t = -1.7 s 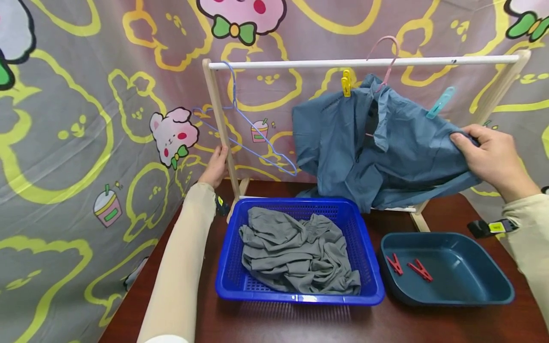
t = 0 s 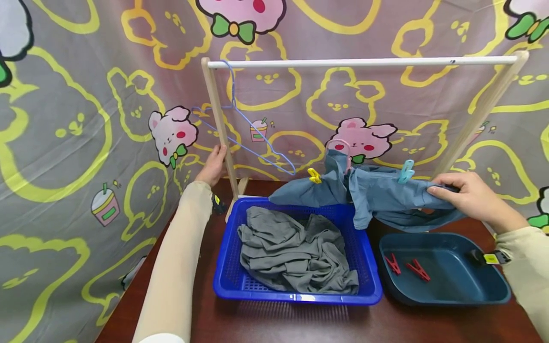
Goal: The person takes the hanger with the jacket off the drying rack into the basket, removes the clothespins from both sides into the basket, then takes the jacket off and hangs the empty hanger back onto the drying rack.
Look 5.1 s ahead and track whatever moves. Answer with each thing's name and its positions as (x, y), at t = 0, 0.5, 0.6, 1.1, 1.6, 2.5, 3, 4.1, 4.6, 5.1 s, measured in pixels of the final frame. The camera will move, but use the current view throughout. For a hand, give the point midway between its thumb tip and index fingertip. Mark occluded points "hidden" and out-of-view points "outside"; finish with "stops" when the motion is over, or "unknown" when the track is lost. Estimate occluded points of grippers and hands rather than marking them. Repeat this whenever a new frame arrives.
blue jacket: (371, 192) (361, 196) (360, 196) (357, 196) (359, 196) (362, 194) (363, 193) (361, 194) (361, 193) (360, 190)
pink hanger: (348, 165) (334, 178) (333, 175) (331, 176) (333, 175) (337, 163) (337, 163) (337, 163) (336, 162) (332, 158)
light blue clothespin: (406, 171) (390, 182) (389, 180) (385, 182) (385, 182) (386, 170) (386, 171) (384, 173) (394, 175) (409, 196)
yellow clothespin: (314, 176) (300, 189) (300, 187) (299, 188) (299, 187) (305, 174) (305, 174) (305, 175) (304, 172) (302, 169)
left hand: (225, 144) (227, 150) (228, 158) (276, 191) (284, 202) (284, 193) (285, 192) (287, 189) stops
right hand: (429, 192) (414, 196) (413, 196) (410, 197) (410, 196) (397, 168) (387, 160) (388, 162) (399, 165) (412, 185)

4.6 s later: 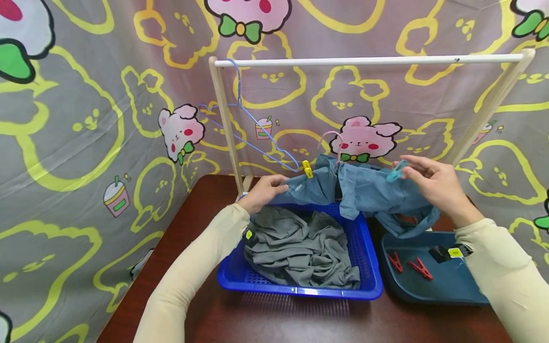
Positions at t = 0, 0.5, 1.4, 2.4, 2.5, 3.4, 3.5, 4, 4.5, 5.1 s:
blue jacket: (364, 191) (362, 187) (367, 182) (367, 184) (368, 185) (369, 183) (369, 183) (358, 187) (330, 188) (329, 190)
pink hanger: (339, 159) (336, 156) (333, 147) (336, 150) (338, 151) (340, 151) (340, 151) (341, 152) (342, 133) (344, 133)
light blue clothespin: (396, 172) (412, 193) (421, 252) (434, 270) stops
right hand: (402, 163) (415, 183) (415, 247) (425, 261) unknown

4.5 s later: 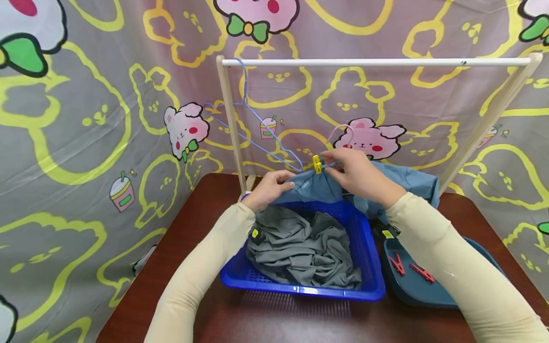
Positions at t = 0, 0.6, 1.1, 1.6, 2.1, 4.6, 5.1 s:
blue jacket: (335, 189) (333, 190) (333, 190) (335, 189) (360, 196) (369, 180) (369, 180)
pink hanger: (347, 133) (349, 133) (350, 133) (348, 133) (345, 148) stops
yellow clothespin: (317, 165) (317, 165) (316, 165) (319, 170) (339, 186) (442, 269) (440, 268)
right hand: (324, 164) (316, 160) (316, 160) (321, 163) (341, 181) (431, 262) unknown

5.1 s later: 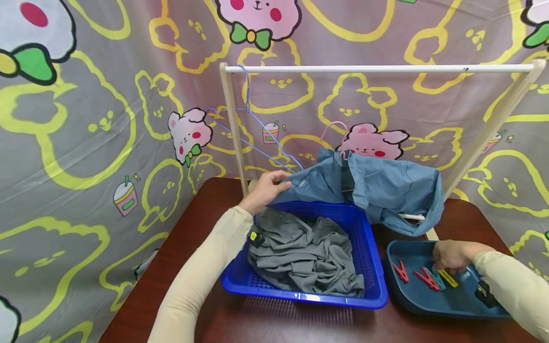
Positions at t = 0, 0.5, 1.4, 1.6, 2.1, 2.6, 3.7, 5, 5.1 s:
blue jacket: (371, 185) (370, 185) (367, 188) (366, 188) (371, 189) (364, 195) stops
pink hanger: (344, 152) (342, 151) (342, 153) (343, 154) (340, 158) (325, 172) (324, 172) (315, 173) (316, 173)
left hand: (293, 181) (291, 181) (291, 181) (291, 181) (289, 182) (306, 180) (303, 176) stops

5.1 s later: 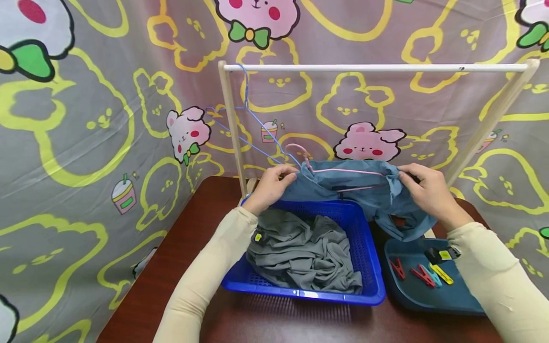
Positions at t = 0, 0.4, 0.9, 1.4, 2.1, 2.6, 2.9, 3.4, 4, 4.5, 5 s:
blue jacket: (365, 192) (367, 192) (369, 192) (366, 189) (360, 183) (358, 191) (352, 188) (352, 195) (349, 204) (352, 206) (352, 208)
pink hanger: (314, 171) (315, 170) (313, 173) (316, 168) (314, 157) (322, 156) (325, 159) (324, 163) (322, 162) (325, 166) (330, 165)
left hand: (298, 173) (298, 172) (300, 174) (298, 170) (298, 161) (305, 160) (309, 161) (311, 163) (309, 164) (310, 166) (304, 171)
right hand: (397, 173) (407, 169) (413, 167) (412, 167) (392, 180) (362, 200) (346, 214) (331, 227) (355, 192) (385, 176) (401, 177)

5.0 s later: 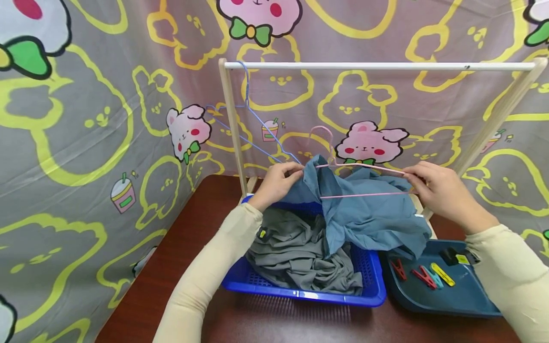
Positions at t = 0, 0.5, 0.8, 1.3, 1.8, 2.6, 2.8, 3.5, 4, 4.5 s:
blue jacket: (353, 209) (355, 211) (356, 211) (358, 213) (354, 214) (348, 216) stops
pink hanger: (332, 165) (347, 162) (355, 162) (367, 161) (387, 152) (401, 137) (398, 138) (391, 137) (392, 136) (398, 120)
left hand: (305, 171) (295, 181) (292, 188) (282, 198) (273, 208) (283, 238) (288, 246) (278, 224) (240, 151) (234, 141)
right hand: (404, 178) (418, 178) (425, 178) (440, 178) (462, 174) (476, 169) (473, 169) (464, 168) (463, 167) (466, 156)

